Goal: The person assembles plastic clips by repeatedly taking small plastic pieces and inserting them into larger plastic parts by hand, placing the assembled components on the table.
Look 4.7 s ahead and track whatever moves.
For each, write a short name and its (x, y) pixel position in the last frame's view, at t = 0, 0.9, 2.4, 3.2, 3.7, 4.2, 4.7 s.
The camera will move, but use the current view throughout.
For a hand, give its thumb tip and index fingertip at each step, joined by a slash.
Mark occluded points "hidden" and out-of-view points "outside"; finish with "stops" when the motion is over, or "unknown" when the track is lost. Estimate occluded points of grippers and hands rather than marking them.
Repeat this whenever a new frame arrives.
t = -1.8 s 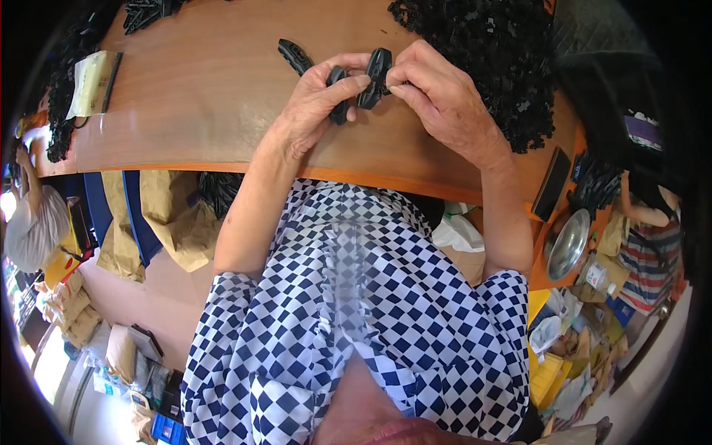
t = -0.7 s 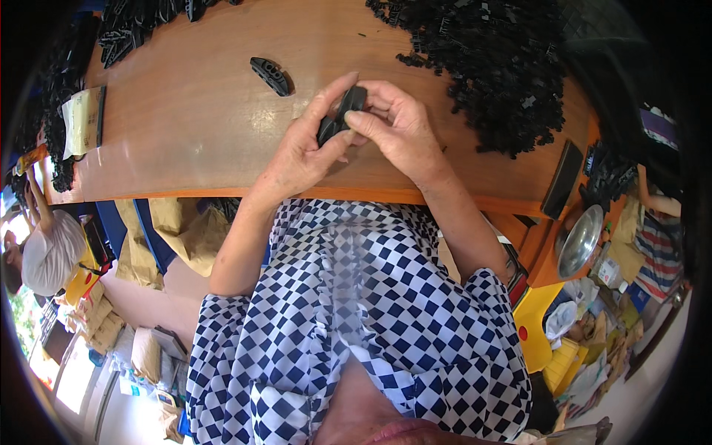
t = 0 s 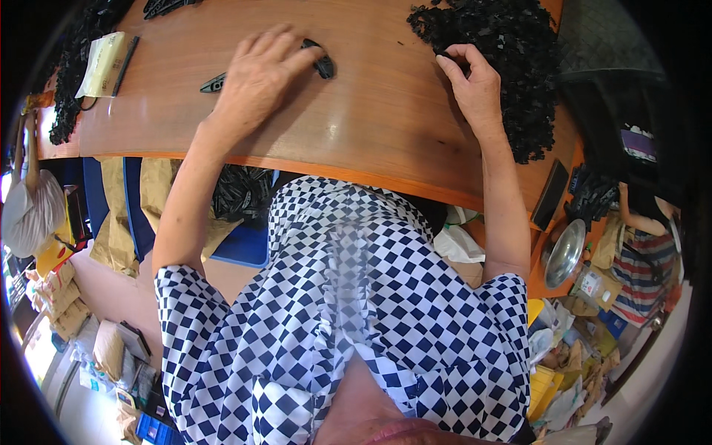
black oblong plastic clip: (318, 59) (406, 82) (403, 101) (302, 80) stops
black oblong plastic clip: hidden hidden hidden outside (377, 18) (408, 80) (401, 111)
small black plastic insert: (442, 55) (434, 84) hidden hidden hidden hidden hidden
small black plastic insert: hidden (415, 63) (415, 63) (420, 67) (453, 80) (432, 79) (415, 90)
left hand: (294, 63)/(308, 49) (393, 76)/(408, 67) (410, 127)/(408, 79) (349, 7)/outside (374, 13)/(371, 7) (395, 67)/(406, 60) (393, 88)/(413, 93)
right hand: (442, 59)/(447, 51) (442, 95)/(449, 90) (401, 112)/(400, 88) (427, 83)/(431, 79) (449, 97)/(460, 90) (426, 96)/(436, 93) (421, 104)/(416, 97)

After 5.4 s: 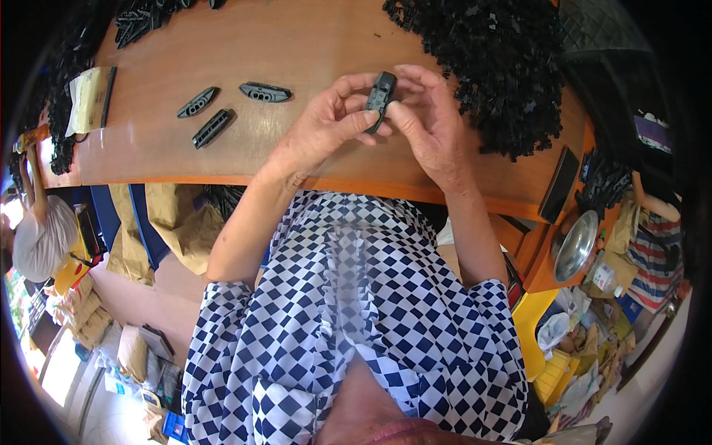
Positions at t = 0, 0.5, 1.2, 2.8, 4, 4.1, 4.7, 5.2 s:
black oblong plastic clip: (379, 101) (389, 72) hidden hidden hidden hidden (299, 56) (299, 56)
black oblong plastic clip: hidden hidden outside (381, 106) hidden hidden (304, 96) (304, 96)
black oblong plastic clip: hidden hidden hidden hidden hidden hidden outside (381, 42)
small black plastic insert: hidden hidden hidden hidden hidden (391, 31) (439, 53) (419, 62)
left hand: (380, 114)/(383, 81) (387, 112)/(391, 62) outside (381, 128)/(385, 83) (344, 136)/(359, 102) (340, 129)/(350, 92) outside (368, 43)/(378, 19)
right hand: (394, 106)/(399, 77) (375, 87)/(371, 67) (432, 70)/(436, 63) (406, 108)/(406, 108) (402, 35)/(407, 24) (400, 39)/(405, 31) (453, 56)/(450, 47) (423, 63)/(419, 59)

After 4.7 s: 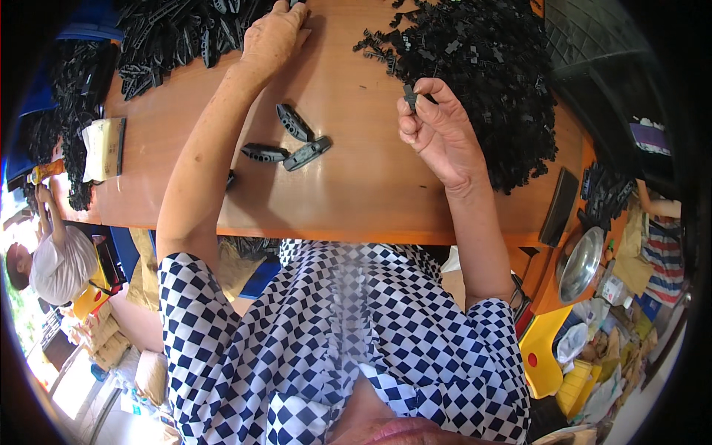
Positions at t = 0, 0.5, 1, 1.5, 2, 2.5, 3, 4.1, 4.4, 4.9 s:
black oblong plastic clip: (296, 7) (352, 97) (363, 116) (356, 118) (306, 127) (259, 138) stops
black oblong plastic clip: hidden hidden hidden hidden hidden hidden (234, 31) (361, 120) (367, 150) (366, 159)
small black plastic insert: (411, 98) (390, 112) (369, 111) hidden hidden hidden hidden hidden hidden hidden
small black plastic insert: hidden hidden hidden hidden hidden (360, 62) (383, 98) (380, 117) (371, 123) hidden
left hand: (295, 30)/(301, 20) (340, 100)/(350, 71) (359, 121)/(362, 85) (369, 144)/(356, 88) (302, 137)/(309, 110) (241, 46)/(230, 34) (243, 39)/(235, 32) (361, 140)/(355, 93) (365, 166)/(370, 117) (360, 164)/(372, 128)
right hand: (424, 99)/(421, 90) (394, 113)/(391, 108) (375, 120)/(376, 115) (357, 125)/(360, 98) (371, 70)/(375, 51) (378, 63)/(373, 59) (401, 110)/(397, 106) (396, 119)/(394, 111) (393, 135)/(378, 131) (387, 145)/(367, 141)

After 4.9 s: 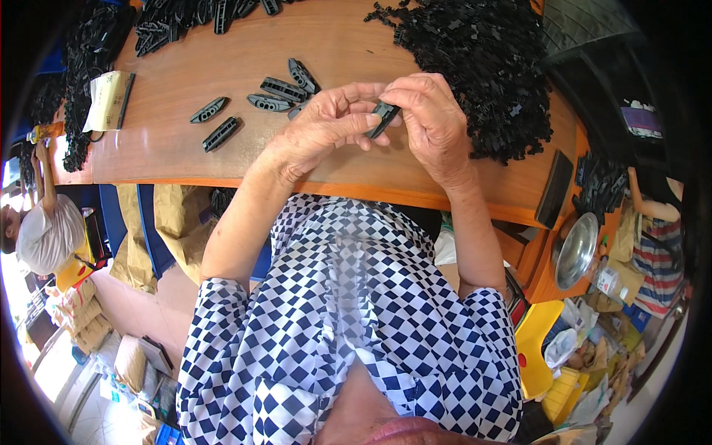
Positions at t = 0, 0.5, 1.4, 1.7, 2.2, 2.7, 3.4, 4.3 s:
black oblong plastic clip: (384, 116) (358, 80) (288, 101) (288, 101) hidden hidden hidden hidden
black oblong plastic clip: hidden hidden hidden (266, 2) (368, 59) (378, 69) (363, 95) (341, 64)
small black plastic insert: hidden hidden (376, 13) (399, 48) (406, 69) (392, 68) hidden hidden
left hand: (379, 117)/(389, 92) (360, 100)/(352, 58) (275, 13)/(266, 2) (278, 10)/(263, 4) (357, 70)/(362, 44) (368, 87)/(376, 55) (372, 114)/(376, 81) (346, 71)/(350, 51)
right hand: (403, 107)/(388, 97) (355, 84)/(352, 68) (381, 25)/(387, 21) (410, 48)/(407, 44) (412, 75)/(406, 75) (400, 75)/(398, 73) (388, 93)/(392, 89) (379, 39)/(374, 25)

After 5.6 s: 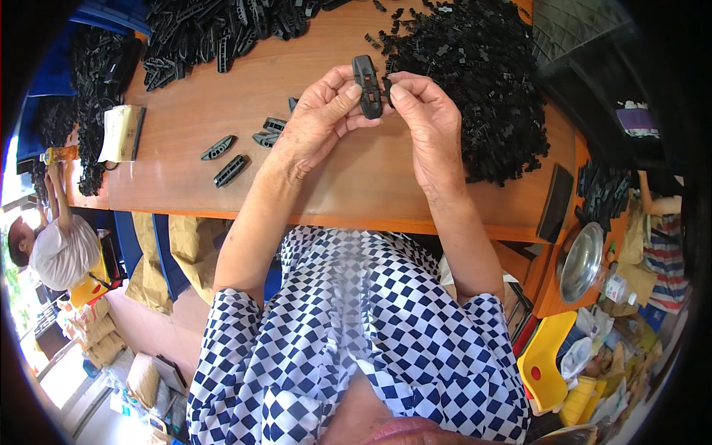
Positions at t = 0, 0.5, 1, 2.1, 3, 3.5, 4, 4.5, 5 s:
black oblong plastic clip: (367, 87) (373, 103) (365, 119) (333, 66) (340, 58) (318, 114) stops
black oblong plastic clip: hidden hidden hidden hidden hidden hidden (285, 28) (362, 90) (385, 104)
small black plastic insert: (388, 91) (383, 101) hidden (340, 70) hidden hidden hidden hidden hidden
small black plastic insert: hidden hidden hidden (367, 42) (367, 42) (367, 42) (382, 62) (391, 88) (400, 99)
left hand: (356, 83)/(372, 74) (361, 94)/(377, 86) (377, 135)/(386, 105) (339, 92)/(333, 59) (348, 82)/(338, 45) (306, 75)/(310, 63) (284, 39)/(288, 27) (348, 76)/(363, 70) (379, 103)/(385, 83)
right hand: (395, 89)/(391, 89) (399, 114)/(399, 106) (387, 122)/(397, 121) (344, 73)/(347, 70) (337, 62)/(337, 52) (375, 59)/(378, 46) (391, 70)/(394, 60) (406, 106)/(404, 97) (398, 116)/(408, 117)

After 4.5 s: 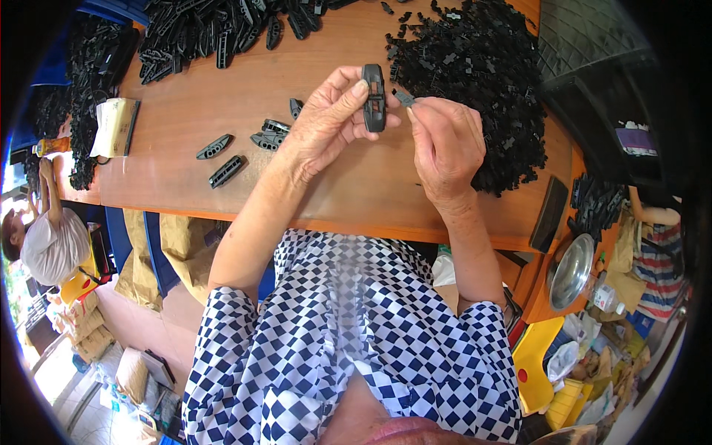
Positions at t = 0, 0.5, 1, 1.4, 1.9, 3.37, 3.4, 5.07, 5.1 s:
black oblong plastic clip: (374, 98) (397, 113) (384, 110) (370, 103) (296, 79) (249, 121) stops
black oblong plastic clip: hidden hidden hidden hidden hidden (344, 92) (350, 94) (336, 128) (328, 121)
small black plastic insert: (403, 98) (411, 110) (386, 104) hidden hidden hidden hidden hidden hidden
left hand: (359, 82)/(374, 75) (389, 111)/(395, 91) (375, 112)/(382, 88) (371, 128)/(372, 80) (291, 89)/(299, 58) (335, 96)/(341, 75) (341, 100)/(348, 78) (340, 137)/(341, 103) (332, 132)/(334, 99)
right hand: (414, 115)/(415, 108) (407, 126)/(418, 128) (389, 120)/(401, 114) (366, 109)/(369, 88) (388, 57)/(383, 45) (401, 79)/(400, 77) (398, 84)/(396, 83) (363, 120)/(358, 101) (369, 117)/(364, 96)

